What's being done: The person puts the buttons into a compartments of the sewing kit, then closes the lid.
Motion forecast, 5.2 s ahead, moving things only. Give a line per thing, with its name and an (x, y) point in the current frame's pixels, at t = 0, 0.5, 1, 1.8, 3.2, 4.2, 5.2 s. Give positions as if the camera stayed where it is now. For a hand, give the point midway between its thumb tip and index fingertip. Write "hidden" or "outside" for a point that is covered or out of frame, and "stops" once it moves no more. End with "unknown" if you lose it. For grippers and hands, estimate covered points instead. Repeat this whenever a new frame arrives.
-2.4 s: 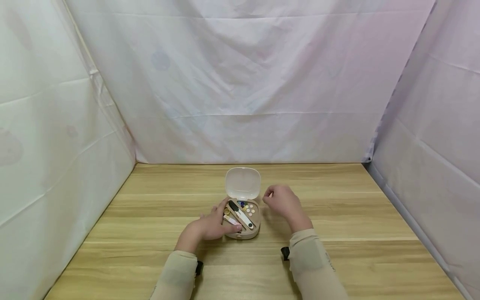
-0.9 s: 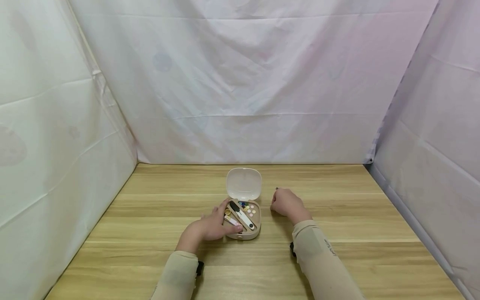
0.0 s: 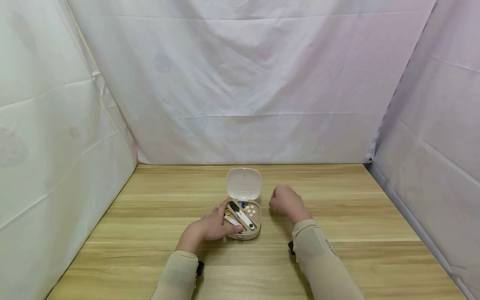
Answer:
right hand: (277, 207) (269, 201) (262, 205) (260, 211) (281, 185) (282, 191) (280, 193)

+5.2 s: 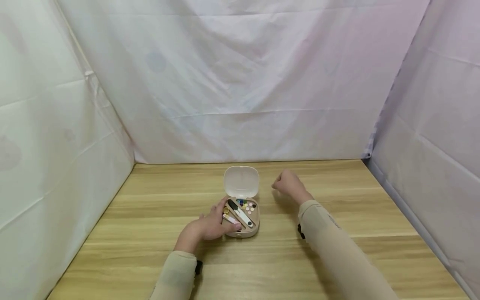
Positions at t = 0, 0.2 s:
right hand: (277, 191) (267, 195)

